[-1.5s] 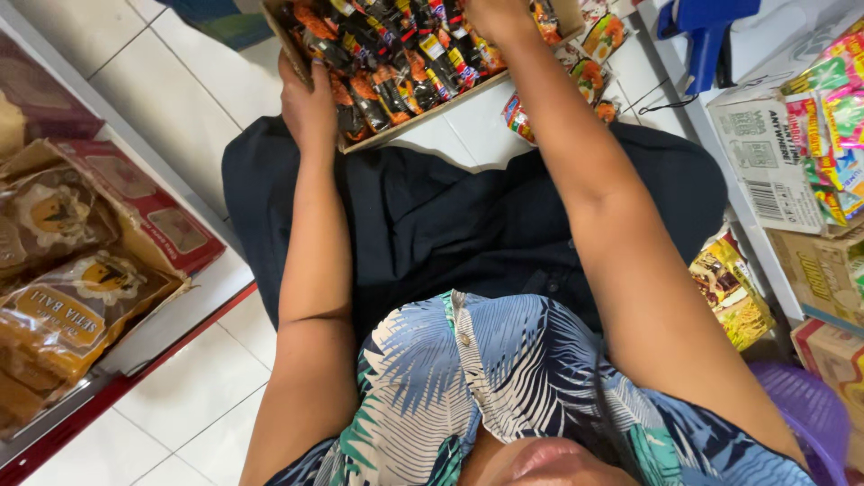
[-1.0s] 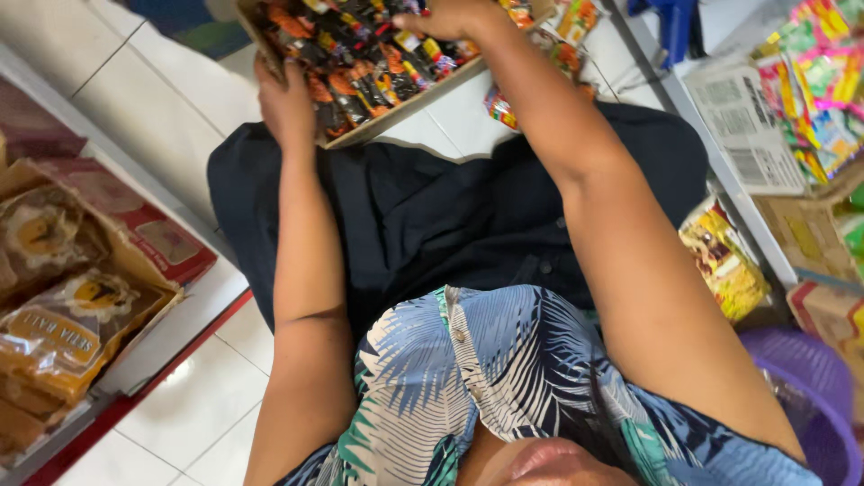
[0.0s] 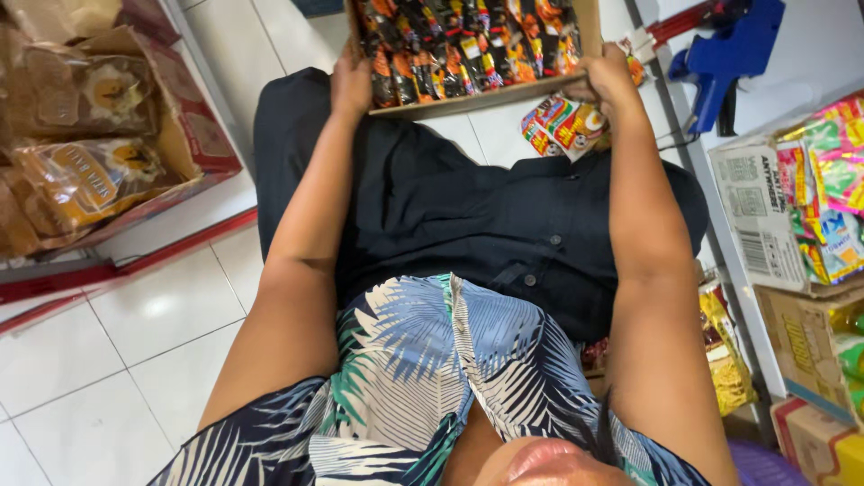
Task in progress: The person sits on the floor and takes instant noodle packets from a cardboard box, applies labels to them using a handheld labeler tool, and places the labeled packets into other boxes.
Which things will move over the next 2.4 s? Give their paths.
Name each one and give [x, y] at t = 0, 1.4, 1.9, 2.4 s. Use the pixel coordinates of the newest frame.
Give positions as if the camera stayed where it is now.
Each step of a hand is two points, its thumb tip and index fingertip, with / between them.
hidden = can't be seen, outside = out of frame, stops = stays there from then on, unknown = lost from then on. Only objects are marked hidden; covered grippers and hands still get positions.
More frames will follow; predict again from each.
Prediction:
brown cardboard box of noodle packets: [470, 40] [259, 28] stops
blue Aqua carton of noodle packets: [319, 7] hidden hidden [537, 8]
left hand: [365, 60]/[356, 36] [166, 114]/[152, 87] [169, 123]/[147, 90] [166, 114]/[157, 91]

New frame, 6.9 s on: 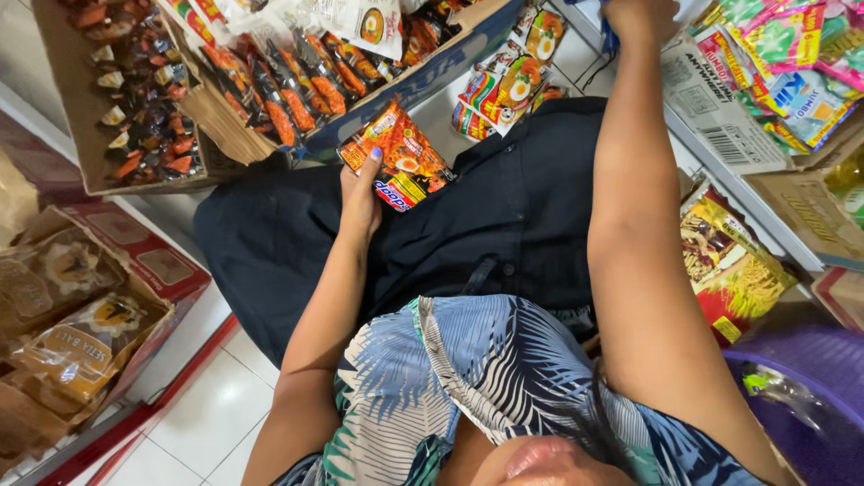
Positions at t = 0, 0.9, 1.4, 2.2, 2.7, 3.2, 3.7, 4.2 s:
blue handheld labeler: hidden outside [511, 54] [486, 72] [505, 81] [496, 78] [512, 64] [516, 62]
orange and black noodle packet: [398, 159] [395, 164] [381, 145] [406, 154] [322, 132] [362, 125] [403, 126] [361, 105]
left hand: [377, 154]/[383, 142] [376, 159]/[381, 147] [356, 147]/[360, 120] [382, 178]/[379, 143] [286, 154]/[291, 131] [312, 136]/[321, 117] [332, 138]/[365, 117] [309, 150]/[335, 116]

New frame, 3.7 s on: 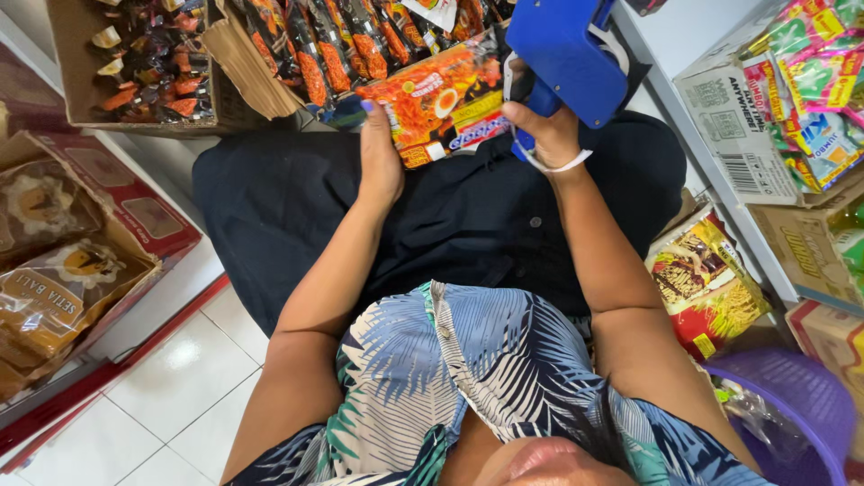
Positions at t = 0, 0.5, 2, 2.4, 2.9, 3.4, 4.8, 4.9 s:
blue handheld labeler: [567, 51] [572, 50] [507, 88] [482, 104] [484, 94] [582, 28] [555, 40] [568, 35]
orange and black noodle packet: [439, 103] [400, 74] [385, 103] [381, 91] [229, 78] [159, 72] stops
orange and black noodle packet: hidden hidden hidden hidden hidden hidden [383, 56] [415, 74]
left hand: [366, 104]/[400, 87] [342, 113]/[370, 81] [363, 118]/[368, 95] [377, 115]/[365, 78] [200, 125]/[197, 95] [184, 70]/[108, 107] [318, 89]/[313, 73] [357, 102]/[356, 84]
right hand: [506, 107]/[523, 64] [525, 85]/[551, 58] [484, 149]/[495, 118] [457, 158]/[458, 129] [477, 155]/[477, 132] [525, 96]/[530, 71] [500, 116]/[505, 89] [501, 111]/[513, 77]

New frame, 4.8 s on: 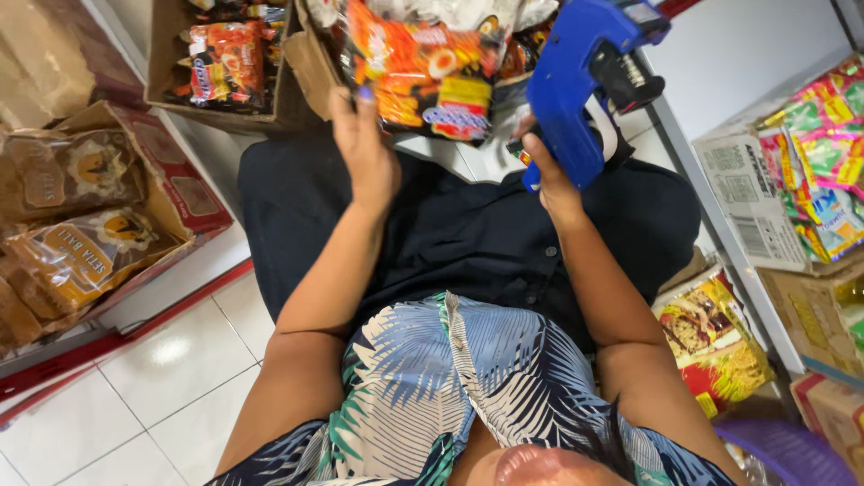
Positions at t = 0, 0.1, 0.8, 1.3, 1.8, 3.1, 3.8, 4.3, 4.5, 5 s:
blue handheld labeler: [583, 78] [596, 75] [614, 81] [570, 77] [638, 80] [577, 78] [544, 98] [517, 109] stops
orange and black noodle packet: [425, 74] [452, 94] [455, 136] [479, 176] [502, 135] [229, 40] stops
left hand: [366, 94]/[363, 80] [398, 111]/[399, 95] [447, 129]/[433, 102] [476, 164]/[475, 133] [471, 158]/[471, 130] [218, 58]/[175, 60] [390, 80]/[346, 37] [361, 51]/[325, 19] [380, 61]/[352, 61] [349, 59]/[329, 61]
right hand: [525, 141]/[533, 117] [526, 136]/[540, 107] [533, 134]/[550, 101] [511, 150]/[513, 129] [556, 125]/[576, 101] [532, 139]/[536, 122] [511, 144]/[516, 130] [493, 152]/[498, 136] stops

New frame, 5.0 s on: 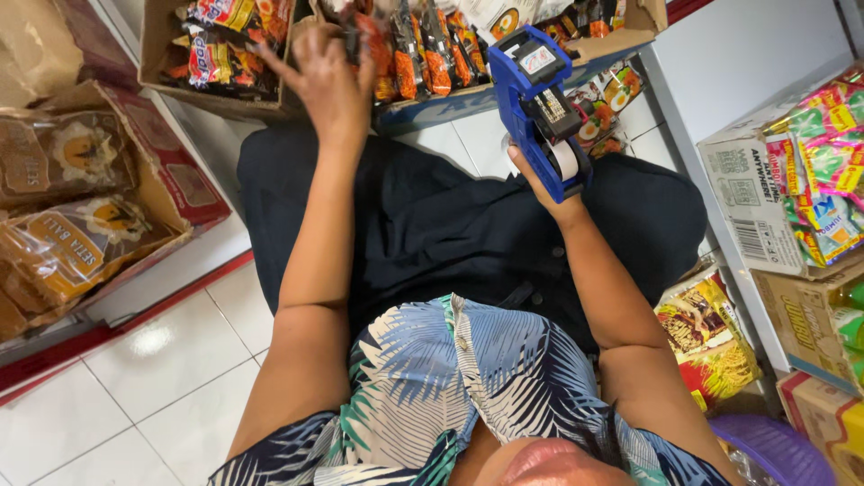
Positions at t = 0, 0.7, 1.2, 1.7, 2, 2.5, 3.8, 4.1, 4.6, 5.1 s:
blue handheld labeler: [540, 108] [582, 116] [648, 104] [571, 105] [577, 110] [512, 136] [558, 112] [569, 106] [621, 99] [613, 104]
orange and black noodle packet: [367, 47] [451, 70] [525, 135] [476, 168] [460, 108] [399, 60] hidden hidden outside outside
orange and black noodle packet: hidden hidden hidden hidden hidden hidden [406, 54] [388, 37] [527, 96] [507, 77]
left hand: [366, 48]/[344, 49] [405, 86]/[419, 63] [450, 152]/[494, 120] [458, 169]/[468, 148] [439, 104]/[444, 88] [374, 81]/[366, 44] [409, 61]/[379, 14] [355, 28]/[312, 3] [487, 123]/[457, 83] [495, 128]/[463, 75]
right hand: [511, 151]/[516, 136] [523, 156]/[533, 126] [557, 153]/[578, 118] [540, 150]/[556, 122] [531, 156]/[546, 127] [496, 178]/[500, 160] [522, 153]/[529, 132] [522, 152]/[531, 125] [546, 135]/[569, 106] [541, 140]/[568, 107]

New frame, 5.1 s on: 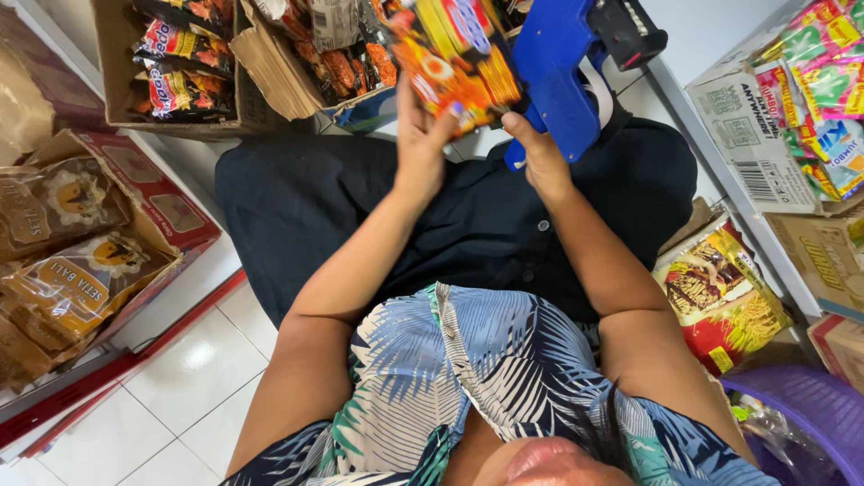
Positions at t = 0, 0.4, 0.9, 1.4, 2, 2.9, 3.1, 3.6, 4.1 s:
blue handheld labeler: [574, 65] [609, 70] [546, 88] [480, 104] [541, 65] [523, 72] [516, 72] [550, 61] [544, 72]
orange and black noodle packet: [452, 57] [486, 112] [419, 79] [333, 62] [193, 69] stops
orange and black noodle packet: hidden hidden hidden hidden hidden [368, 38] [349, 33] [389, 69] [466, 150]
left hand: [454, 111]/[414, 61] [387, 103]/[445, 106] [405, 88]/[396, 66] [313, 78]/[304, 58] [255, 59]/[179, 63] [385, 58]/[333, 1] [355, 56]/[293, 10] [361, 75]/[332, 42] [465, 122]/[452, 97]
right hand: [505, 115]/[528, 76] [533, 121]/[556, 77] [492, 132]/[503, 101] [475, 155]/[475, 135] [508, 130]/[503, 114] [491, 134]/[487, 117] [489, 136]/[485, 115] [499, 124]/[502, 95] [488, 141]/[491, 103]

